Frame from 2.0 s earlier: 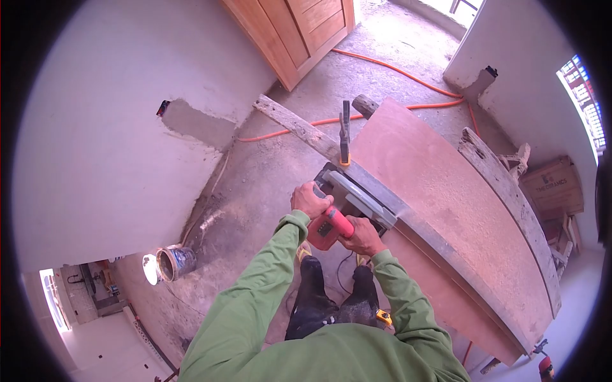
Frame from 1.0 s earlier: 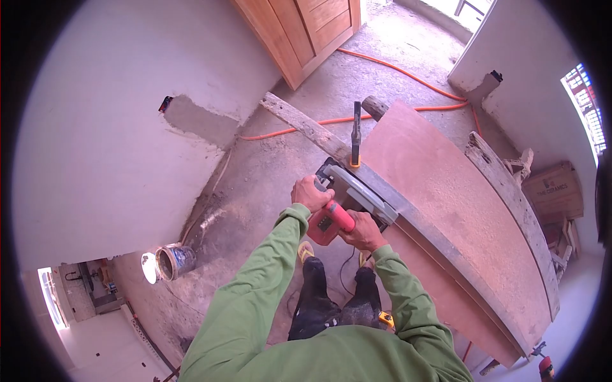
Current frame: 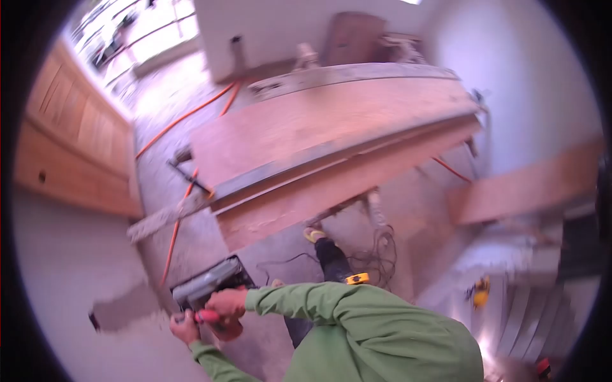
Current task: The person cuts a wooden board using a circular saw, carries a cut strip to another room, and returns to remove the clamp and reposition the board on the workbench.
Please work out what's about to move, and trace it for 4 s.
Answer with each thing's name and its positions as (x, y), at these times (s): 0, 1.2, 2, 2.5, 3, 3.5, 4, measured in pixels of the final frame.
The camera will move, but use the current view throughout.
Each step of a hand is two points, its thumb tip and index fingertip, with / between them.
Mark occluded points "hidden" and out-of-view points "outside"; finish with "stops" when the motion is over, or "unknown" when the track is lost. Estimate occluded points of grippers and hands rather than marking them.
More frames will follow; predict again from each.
red and grey circular saw: (214, 294) (354, 245) (347, 242) (384, 314) stops
narrow plywood strip: (344, 181) (344, 181) (344, 181) (386, 179) (401, 255) (375, 274) (343, 316)
left hand: (188, 311)/(186, 316) (280, 354)/(274, 356) (301, 241)/(293, 229) (283, 234)/(289, 226) (386, 331)/(383, 319) (387, 340)/(378, 335) outside
right hand: (228, 320)/(219, 312) (341, 255)/(342, 253) (333, 263)/(341, 254) (380, 287)/(378, 287) (462, 207)/(448, 208) (433, 211)/(425, 212) (388, 278)/(379, 283)

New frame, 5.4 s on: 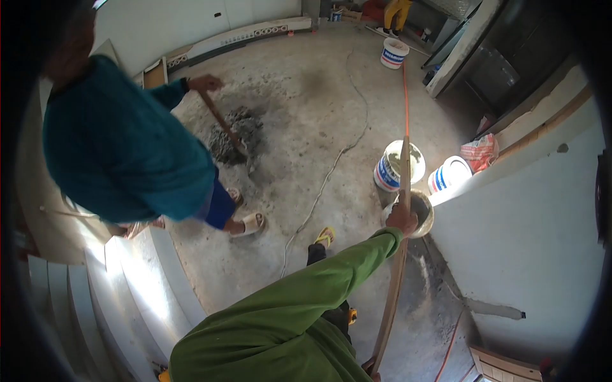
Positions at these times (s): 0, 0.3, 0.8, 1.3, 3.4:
narrow plywood strip: (398, 272) (385, 180) (389, 108) (399, 60) (508, 75)
left hand: (412, 214)/(399, 188) (391, 114)/(376, 100) (388, 54)/(376, 48) (408, 28)/(402, 26) (520, 58)/(520, 60)
right hand: (381, 360)/(375, 350) (397, 286)/(391, 273) (403, 181)/(396, 172) (400, 99)/(398, 91) (485, 69)/(486, 68)

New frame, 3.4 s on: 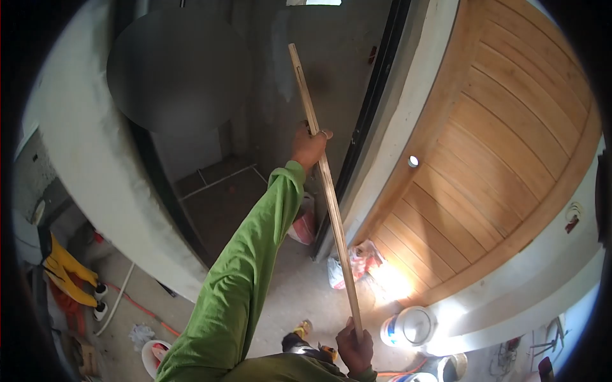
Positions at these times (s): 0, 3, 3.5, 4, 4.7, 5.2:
narrow plywood strip: (334, 212) (346, 50) hidden hidden hidden hidden
left hand: (329, 130)/(312, 124) (359, 34)/(362, 26) (362, 189)/(368, 186) (320, 285)/(320, 285) (341, 380)/(343, 377) outside
right hand: (363, 327)/(355, 320) (337, 202)/(331, 206) (269, 342)/(262, 341) (256, 381)/(251, 380) outside outside

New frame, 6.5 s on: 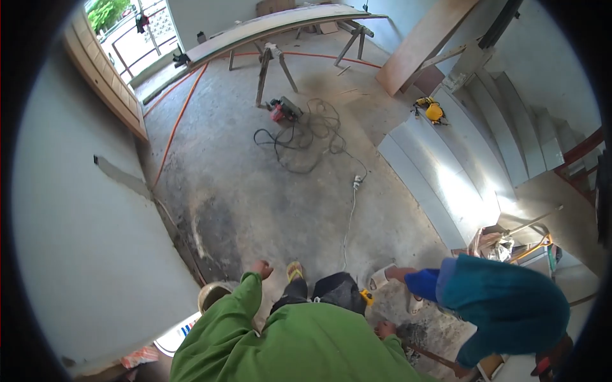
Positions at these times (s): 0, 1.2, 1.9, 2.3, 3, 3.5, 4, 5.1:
left hand: (271, 267)/(267, 266) (337, 117)/(332, 120) (345, 63)/(342, 66) (358, 60)/(355, 64) (348, 35)/(347, 37) (379, 40)/(380, 41) (390, 37)/(390, 39) (394, 35)/(395, 37)
right hand: (378, 320)/(375, 323) (401, 107)/(402, 111) (402, 77)/(403, 81) (395, 44)/(397, 47) (391, 19)/(388, 18) (373, 5)/(363, 4) (369, 7)/(364, 9) (370, 8)/(365, 10)

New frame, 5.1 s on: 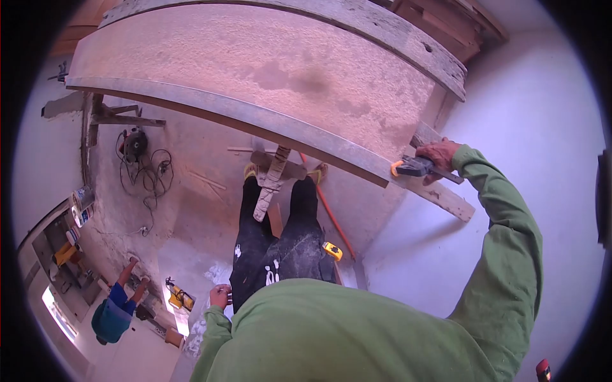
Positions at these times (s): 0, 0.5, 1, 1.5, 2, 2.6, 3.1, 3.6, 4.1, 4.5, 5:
black and orange bar clamp: (414, 168) (414, 167) (417, 166) (407, 169) (406, 170) (410, 161) (446, 200) (431, 163) (425, 176) (409, 193) (409, 193)
left hand: (228, 287)/(228, 285) (233, 283)/(235, 282) (238, 284)/(240, 280) (240, 281)/(242, 277) (242, 284)/(243, 281) (240, 279)/(241, 276) (232, 266)/(231, 262) (222, 264)/(222, 262) (203, 247)/(199, 243) (86, 293)/(93, 286) (86, 349)/(84, 341)
right hand: (434, 187)/(425, 163) (438, 180)/(425, 159) (431, 158)/(422, 153) (417, 184)/(418, 160) (416, 181)/(407, 161) (416, 175)/(413, 159) (437, 211)/(449, 201) (418, 174)/(435, 160) (421, 187)/(434, 184) (261, 214)/(269, 211) (177, 182)/(182, 179)

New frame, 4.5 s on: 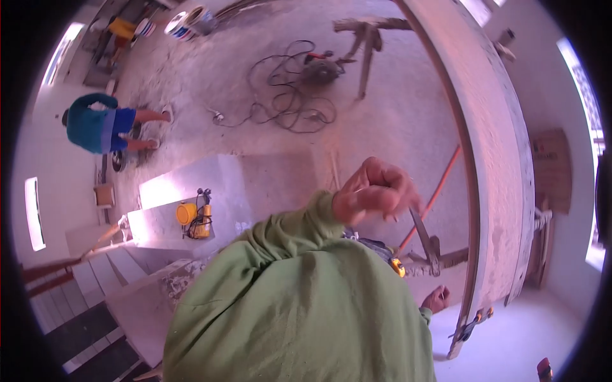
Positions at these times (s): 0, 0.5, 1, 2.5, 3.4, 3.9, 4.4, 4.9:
left hand: (390, 202)/(393, 208) (50, 179)/(66, 166) (78, 48)/(93, 35) outside outside outside outside outside
right hand: (443, 286)/(443, 287) (389, 182)/(392, 185) (322, 78)/(327, 81) outside/(298, 4) outside outside outside outside

